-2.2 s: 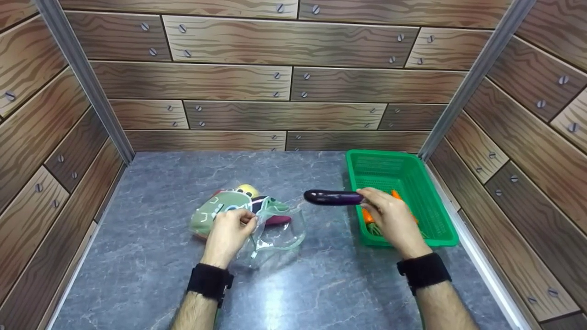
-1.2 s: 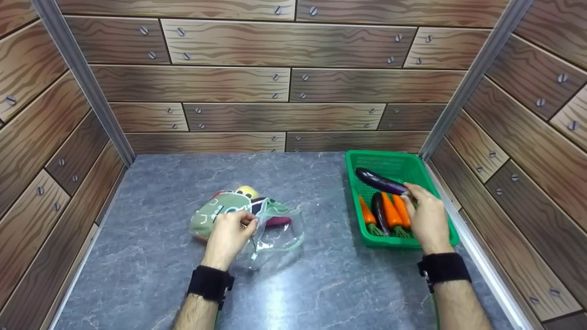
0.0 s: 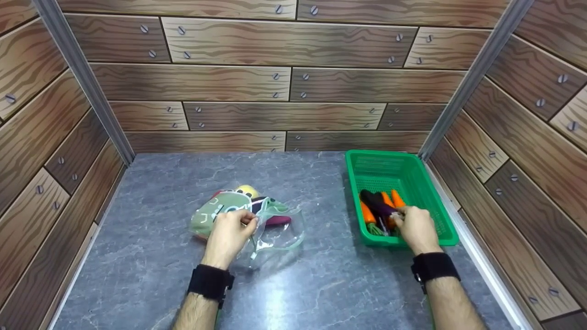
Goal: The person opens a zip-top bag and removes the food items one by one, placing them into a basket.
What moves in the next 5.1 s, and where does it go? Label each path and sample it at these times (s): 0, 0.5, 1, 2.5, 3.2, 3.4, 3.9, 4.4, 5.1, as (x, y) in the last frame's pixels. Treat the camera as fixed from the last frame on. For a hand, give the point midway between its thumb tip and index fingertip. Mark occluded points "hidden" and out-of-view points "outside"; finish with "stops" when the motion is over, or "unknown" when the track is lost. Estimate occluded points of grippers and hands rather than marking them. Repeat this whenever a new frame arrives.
dark purple eggplant: (378, 204) (374, 205) (367, 194) stops
right hand: (400, 216) (391, 224) (383, 208) (313, 223) (294, 232) (292, 232) (287, 232) (286, 235) (289, 240)

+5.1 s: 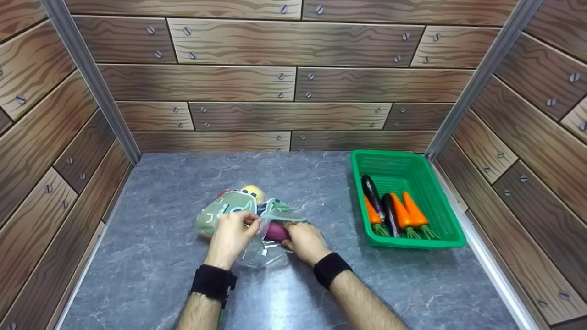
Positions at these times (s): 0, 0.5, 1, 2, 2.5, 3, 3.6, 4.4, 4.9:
clear zip-top bag with green print: (255, 225) (255, 222) (253, 216) stops
magenta sweet potato: (274, 231) (276, 228) (280, 219) (289, 197) (288, 195) (308, 182) (336, 170) (370, 166) (384, 168)
left hand: (270, 224) (268, 221) (266, 216) (268, 199) stops
right hand: (293, 240) (298, 233) (309, 221) (326, 200) (327, 197) (348, 188) (374, 180) (402, 180) (415, 184)

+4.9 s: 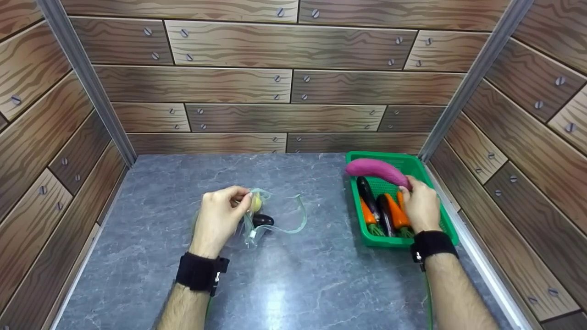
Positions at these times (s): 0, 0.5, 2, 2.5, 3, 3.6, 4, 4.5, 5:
magenta sweet potato: (379, 169) (393, 177) (387, 187) (390, 189) stops
left hand: (261, 198) (261, 199) (262, 199) (261, 200) (262, 202) (264, 205) (264, 209) (260, 213) (260, 213)
right hand: (409, 184) (418, 193) (390, 188) (364, 183) (341, 193) (305, 219) (288, 225) (279, 227) (277, 229)

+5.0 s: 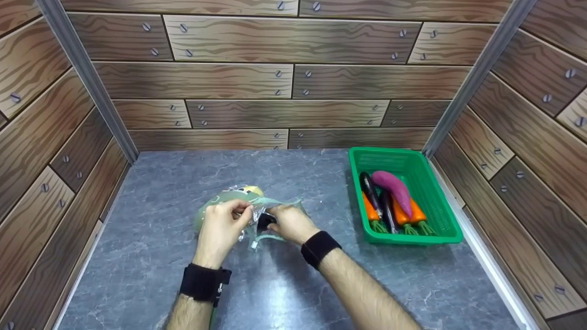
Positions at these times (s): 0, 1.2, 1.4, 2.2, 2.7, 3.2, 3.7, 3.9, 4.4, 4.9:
dark purple eggplant: (264, 221) (262, 224) (263, 223) (266, 216) (274, 218) (289, 216) (304, 213) (312, 210) (341, 198) (371, 192)
right hand: (279, 225) (277, 231) (280, 231) (290, 222) (302, 223) (318, 220) (336, 218) (343, 216) (369, 207) (395, 203)

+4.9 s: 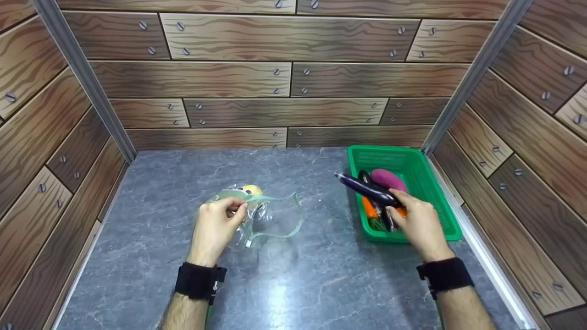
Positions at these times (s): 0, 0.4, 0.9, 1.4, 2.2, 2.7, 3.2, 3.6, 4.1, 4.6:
clear zip-top bag with green print: (254, 216) (255, 216) (255, 216) (255, 216) (256, 216) (255, 216) (255, 216) (254, 217) (246, 216) (242, 216)
dark purple eggplant: (370, 191) (386, 193) (385, 204) stops
right hand: (394, 201) (409, 205) (405, 216) (402, 217) (380, 201) (354, 200) (322, 210) (301, 219) (277, 224) (266, 224)

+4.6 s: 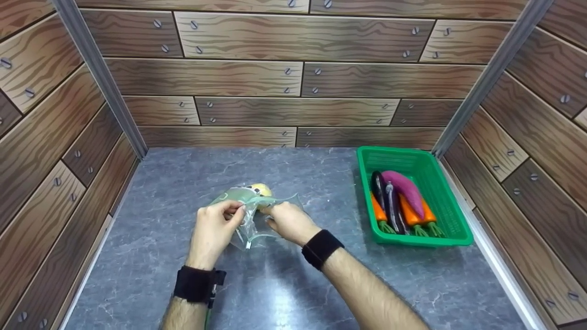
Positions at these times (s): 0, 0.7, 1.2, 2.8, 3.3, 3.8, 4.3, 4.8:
clear zip-top bag with green print: (251, 214) (251, 212) (254, 211) (272, 214) (272, 215) stops
yellow-red peach: (260, 192) (260, 190) (261, 192) hidden hidden (283, 219) (286, 215) (289, 210)
left hand: (254, 210) (254, 209) (262, 210) (274, 211) (274, 211) (276, 211) (276, 207) (277, 205)

